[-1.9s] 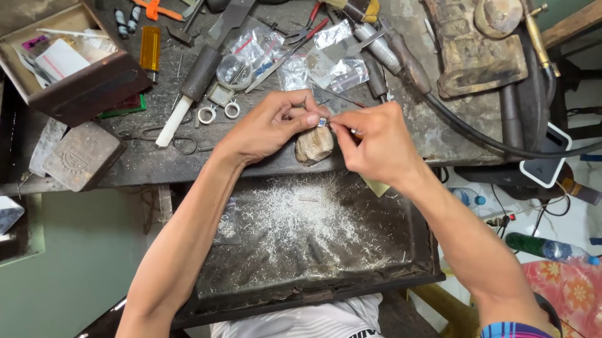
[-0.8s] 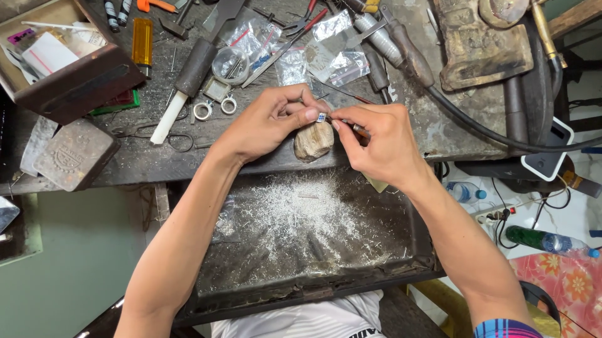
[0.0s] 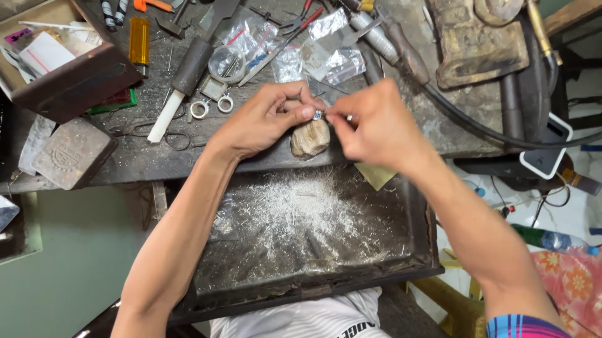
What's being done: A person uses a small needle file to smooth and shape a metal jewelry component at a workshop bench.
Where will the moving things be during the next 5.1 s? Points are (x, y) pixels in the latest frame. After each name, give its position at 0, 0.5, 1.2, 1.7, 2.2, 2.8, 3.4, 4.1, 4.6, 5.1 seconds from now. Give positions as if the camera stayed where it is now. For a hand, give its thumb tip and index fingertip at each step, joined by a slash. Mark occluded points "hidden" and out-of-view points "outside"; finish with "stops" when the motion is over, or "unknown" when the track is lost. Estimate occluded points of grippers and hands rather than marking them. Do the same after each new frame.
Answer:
silver ring with blue stone: (318, 115) (318, 115) (318, 114) (318, 114) (318, 116) (310, 113) (299, 92) (310, 103) stops
graver with wooden knob handle: (346, 117) (351, 120) (353, 120) (350, 118) (368, 121) (311, 32) (311, 37) stops
left hand: (323, 114)/(323, 121) (320, 111)/(320, 118) (317, 110)/(319, 115) (321, 113)/(324, 119) (312, 119)/(322, 115) (315, 126)/(316, 94) (313, 106)/(303, 61) (314, 110)/(316, 96) (308, 107)/(310, 99) (313, 109)/(318, 97)
right hand: (332, 123)/(332, 131) (337, 116)/(328, 123) (338, 115)/(326, 120) (335, 118)/(330, 123) (350, 111)/(341, 106) (317, 37)/(301, 23) (355, 99)/(343, 96) (361, 31)/(354, 22) (345, 41)/(340, 31) (330, 47)/(324, 38)

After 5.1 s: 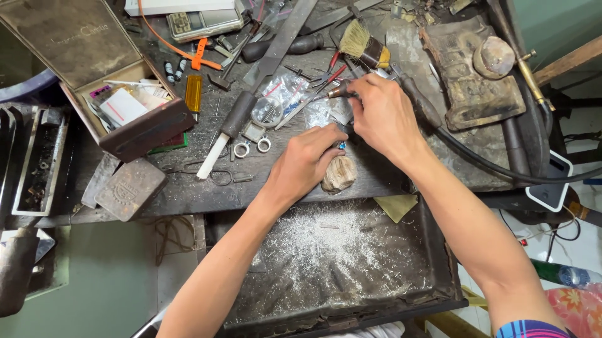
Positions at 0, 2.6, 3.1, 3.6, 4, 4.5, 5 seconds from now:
slim flat metal hand file: hidden (291, 7) (375, 105) (368, 173) (355, 181) stops
left hand: (344, 150)/(349, 140) (341, 151)/(345, 133) (335, 150)/(349, 137) (336, 150)/(350, 137) (340, 148)/(348, 124) (343, 147)/(354, 127) (342, 153)/(346, 129)
right hand: (356, 99)/(350, 91) outside (387, 158)/(385, 144) (374, 219)/(368, 203) (360, 221)/(358, 208) (365, 221)/(361, 207) (366, 220)/(362, 207)

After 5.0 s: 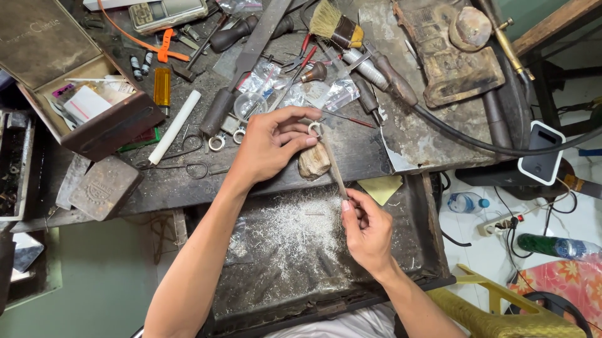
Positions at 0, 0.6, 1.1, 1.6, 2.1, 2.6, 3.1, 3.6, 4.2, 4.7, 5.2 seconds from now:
silver ring with blue stone: (315, 130) (329, 155) (329, 157) (313, 158) (301, 169) (299, 169) (298, 169) (296, 170) (305, 169) (318, 161) (320, 161)
slim flat metal hand file: (335, 169) (337, 160) (345, 163) (334, 173) (321, 186) (315, 198) (310, 196) (300, 160) (334, 153) (330, 183) (325, 153)
left hand: (316, 140)/(318, 115) (339, 167)/(328, 157) (333, 161)/(332, 158) (315, 158)/(308, 160) (310, 177)/(304, 173) (297, 179)/(300, 173) (298, 179)/(301, 176) (301, 176)/(302, 181) (307, 175)/(303, 175) (318, 172)/(318, 166) (319, 168)/(322, 165)
right hand: (348, 207)/(344, 194) (353, 202)/(349, 185) (363, 201)/(355, 185) (353, 212)/(347, 193) (339, 228)/(338, 206) (331, 239)/(326, 216) (316, 242)/(310, 228) (310, 209)/(297, 197) (340, 201)/(340, 176) (340, 233)/(337, 213) (339, 208)/(327, 193)

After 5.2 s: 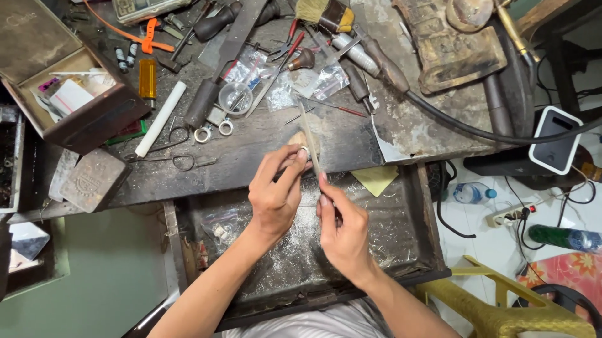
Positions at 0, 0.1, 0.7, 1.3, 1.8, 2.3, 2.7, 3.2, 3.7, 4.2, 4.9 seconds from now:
slim flat metal hand file: (311, 145) (313, 162) (312, 153) (311, 146) (320, 170) (313, 167) (313, 161) (306, 134) (312, 153) (314, 167) (316, 164)
left hand: (304, 160)/(306, 157) (302, 162)/(304, 155) (299, 162)/(303, 153) (304, 159)/(305, 161) (299, 160)/(302, 153) (298, 160)/(302, 154) (302, 158)/(304, 159) (299, 160)/(303, 159) (293, 163)/(302, 157) (292, 163)/(301, 157) (300, 159)/(305, 159)
right hand: (326, 200)/(314, 185) (322, 216)/(313, 202) (318, 207)/(313, 193) (315, 206)/(304, 200) (319, 221)/(321, 202) (312, 218)/(308, 207) (314, 214)/(304, 208) (312, 189)/(301, 181) (311, 208)/(307, 199) (318, 216)/(312, 210) (329, 216)/(318, 210)

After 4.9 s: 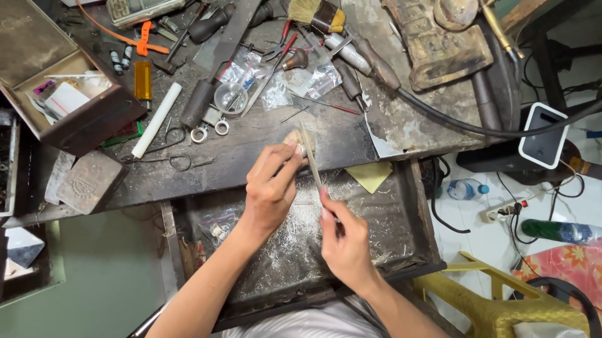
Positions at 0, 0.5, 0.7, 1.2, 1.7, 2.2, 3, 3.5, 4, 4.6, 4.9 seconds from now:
slim flat metal hand file: (312, 161) (311, 160) (303, 137) (311, 162) (317, 168) (305, 148) (311, 152) (300, 135) (326, 152) (311, 165) (303, 135)
left hand: (296, 156)/(301, 157) (291, 160)/(299, 153) (290, 159)/(300, 152) (298, 157)/(301, 158) (300, 157)/(302, 158) (301, 156)/(303, 160) (302, 154)/(305, 157) (299, 154)/(305, 157) (304, 158)/(298, 143) (303, 154)/(293, 152) (304, 153)/(292, 153)
right hand: (326, 212)/(315, 207) (323, 212)/(317, 195) (318, 191)/(311, 170) (334, 211)/(322, 204) (339, 215)/(327, 206) (330, 197)/(316, 187) (335, 197)/(320, 185) (323, 179)/(307, 169) (337, 203)/(337, 174) (315, 220)/(309, 203) (310, 189)/(304, 173)

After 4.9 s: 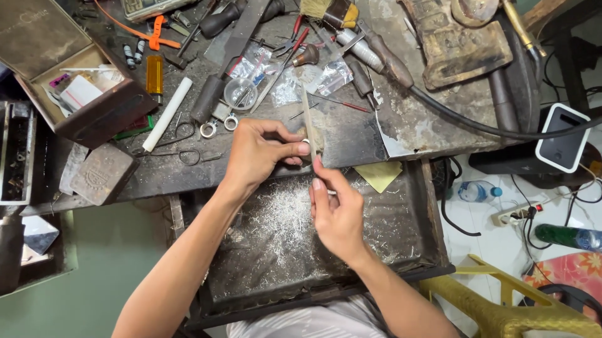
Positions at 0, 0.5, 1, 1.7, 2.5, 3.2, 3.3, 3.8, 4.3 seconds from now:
slim flat metal hand file: (309, 130) (310, 133) (317, 158) (305, 126) (301, 120) (317, 162) (308, 134) (302, 122) (300, 120)
left hand: (310, 149)/(298, 148) (310, 147)/(301, 136) (310, 147)/(300, 135) (310, 147)/(298, 136) (309, 146)/(299, 132) (309, 148)/(295, 134) (309, 150)/(295, 136) (311, 149)/(294, 135) (309, 143)/(284, 141)
right hand: (315, 185)/(309, 168) (320, 191)/(309, 182) (328, 210)/(319, 198) (324, 174)/(307, 163) (322, 169)/(307, 156) (331, 213)/(319, 203) (325, 187)/(310, 176) (323, 171)/(308, 162) (317, 173)/(308, 155)

